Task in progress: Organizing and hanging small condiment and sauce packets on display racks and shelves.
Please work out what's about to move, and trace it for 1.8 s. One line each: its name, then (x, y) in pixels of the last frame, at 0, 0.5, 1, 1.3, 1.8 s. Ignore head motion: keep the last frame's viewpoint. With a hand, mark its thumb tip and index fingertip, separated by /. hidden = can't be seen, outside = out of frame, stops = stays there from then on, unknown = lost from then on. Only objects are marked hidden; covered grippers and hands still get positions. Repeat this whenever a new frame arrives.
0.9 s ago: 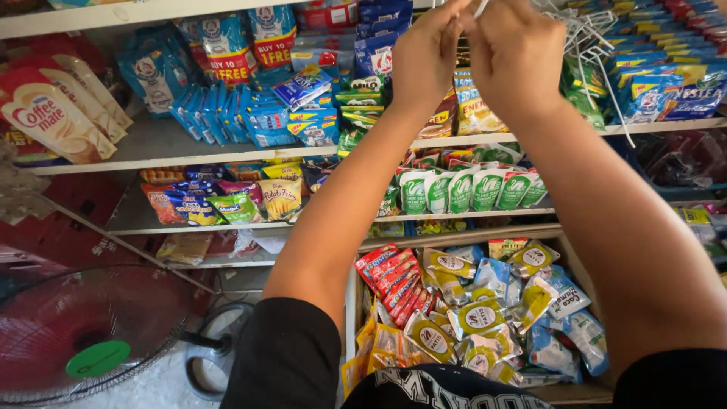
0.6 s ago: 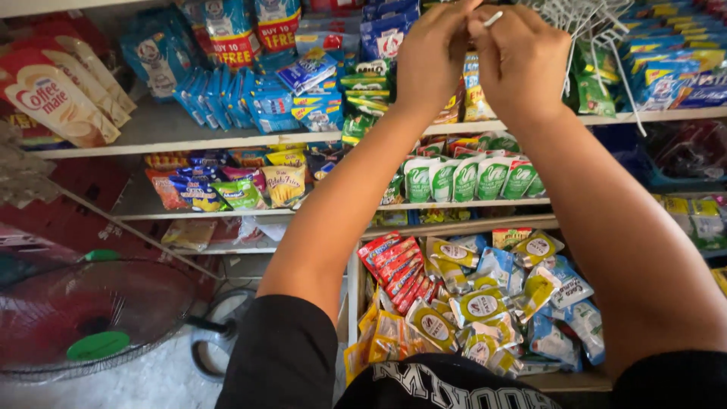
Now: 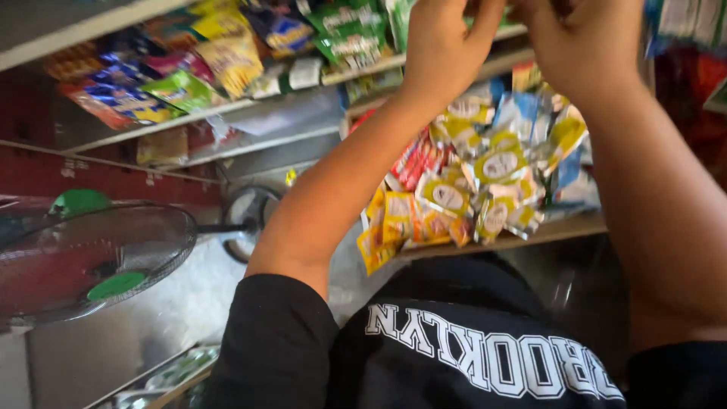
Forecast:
left hand: outside/(486, 2) (469, 188)/(468, 184) (485, 198)/(481, 196) (483, 195)/(477, 196) (492, 133)/(485, 128)
right hand: outside/(533, 6) (506, 180)/(507, 176) (504, 198)/(505, 196) (507, 187)/(505, 186) (499, 124)/(495, 125)

